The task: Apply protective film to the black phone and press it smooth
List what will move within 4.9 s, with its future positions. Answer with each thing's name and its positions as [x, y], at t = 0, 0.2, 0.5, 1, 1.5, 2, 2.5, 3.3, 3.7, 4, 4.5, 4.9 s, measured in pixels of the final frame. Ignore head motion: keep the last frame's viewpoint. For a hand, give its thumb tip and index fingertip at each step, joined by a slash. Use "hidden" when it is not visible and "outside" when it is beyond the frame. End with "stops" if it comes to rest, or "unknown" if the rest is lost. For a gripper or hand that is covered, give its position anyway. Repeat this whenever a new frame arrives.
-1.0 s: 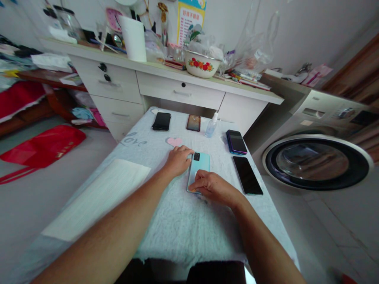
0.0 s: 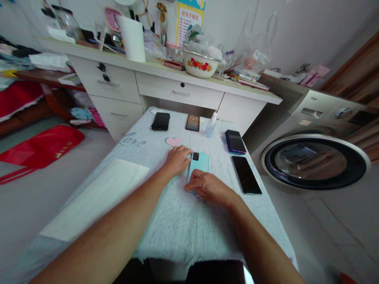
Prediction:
small orange cleaning cloth: [191, 182] [191, 181] [191, 179] [191, 182] [191, 186] [191, 190] [197, 193] [203, 194] [198, 186] [199, 181] [196, 188] [198, 194]
right hand: [194, 188]/[190, 197] [194, 185]/[188, 193] [194, 179]/[188, 182] [194, 172]/[191, 174] [193, 179]/[189, 185] [196, 189]/[189, 196] [201, 191]/[193, 198] [208, 190]/[201, 198] [202, 185]/[196, 191] [201, 180]/[196, 185] [199, 187]/[193, 192] [201, 191]/[195, 196]

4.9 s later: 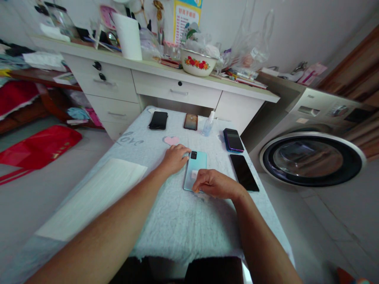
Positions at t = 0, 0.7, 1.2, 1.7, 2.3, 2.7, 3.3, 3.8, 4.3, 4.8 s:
small orange cleaning cloth: [195, 192] [195, 192] [195, 192] [196, 190] [196, 189] [196, 189] [195, 187] [196, 182] [199, 172] [205, 165]
right hand: [199, 189]/[193, 194] [198, 190]/[192, 195] [198, 189]/[193, 194] [198, 189]/[193, 193] [198, 188]/[193, 193] [198, 188]/[192, 191] [198, 188]/[192, 190] [200, 181]/[193, 186] [201, 171]/[196, 175] [206, 165]/[201, 165]

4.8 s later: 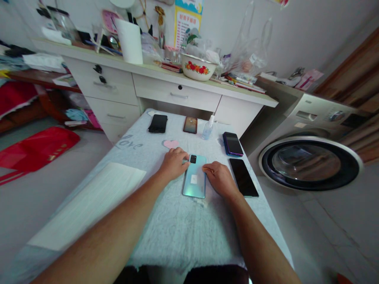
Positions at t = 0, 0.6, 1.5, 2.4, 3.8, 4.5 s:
light blue phone with black screen: [195, 176] [195, 176] [194, 175] [191, 170] [187, 173] [187, 176]
small orange cleaning cloth: [205, 170] [212, 178] [213, 174] [208, 172] [209, 172] [203, 163]
left hand: [188, 162]/[188, 160] [188, 163]/[186, 166] [186, 164]/[185, 168] [196, 158]/[188, 165] [185, 162]/[184, 167] [185, 162]/[186, 167]
right hand: [205, 169]/[201, 169] [209, 169]/[207, 173] [210, 166]/[210, 168] [207, 163]/[205, 163] [207, 162]/[206, 163] [206, 164]/[201, 163]

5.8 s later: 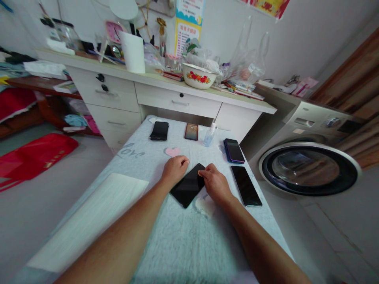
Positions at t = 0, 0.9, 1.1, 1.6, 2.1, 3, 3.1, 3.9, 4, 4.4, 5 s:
right hand: [204, 175]/[198, 175] [196, 179]/[189, 181] [193, 181]/[186, 183] [200, 168]/[195, 169] [203, 167]/[198, 167] [197, 173]/[190, 173] [199, 171]/[192, 171] [197, 174]/[190, 175] [194, 176]/[188, 177] [191, 179]/[184, 180] [204, 167]/[198, 167]

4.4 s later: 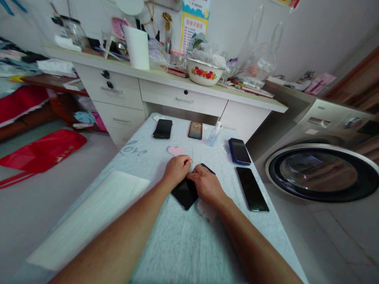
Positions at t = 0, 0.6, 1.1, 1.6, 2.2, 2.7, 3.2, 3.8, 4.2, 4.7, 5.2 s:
right hand: [194, 180]/[187, 180] [208, 168]/[201, 167] [214, 171]/[208, 172] [210, 168]/[204, 168] [204, 170]/[197, 170] [193, 182]/[187, 185] [207, 172]/[200, 173] [206, 176]/[199, 177] [203, 182]/[195, 183] [210, 176]/[203, 176] [209, 175]/[203, 176]

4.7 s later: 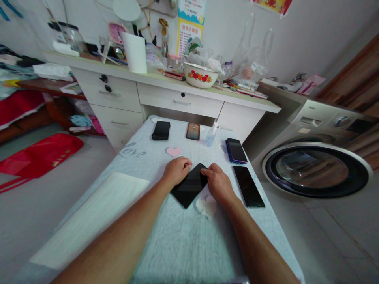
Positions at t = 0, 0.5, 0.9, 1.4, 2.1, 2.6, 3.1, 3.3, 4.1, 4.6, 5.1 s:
small orange cleaning cloth: hidden hidden hidden [205, 170] [210, 175] [207, 179] [194, 194] [193, 197] [208, 174] [196, 183] [199, 180]
right hand: [208, 175]/[201, 176] [207, 174]/[201, 176] [198, 180]/[190, 181] [208, 172]/[203, 172] [213, 174]/[208, 175] [209, 180]/[206, 185] [200, 195]/[196, 202] [198, 197]/[193, 203] [209, 174]/[206, 177] [199, 184]/[194, 188] [202, 181]/[196, 183]

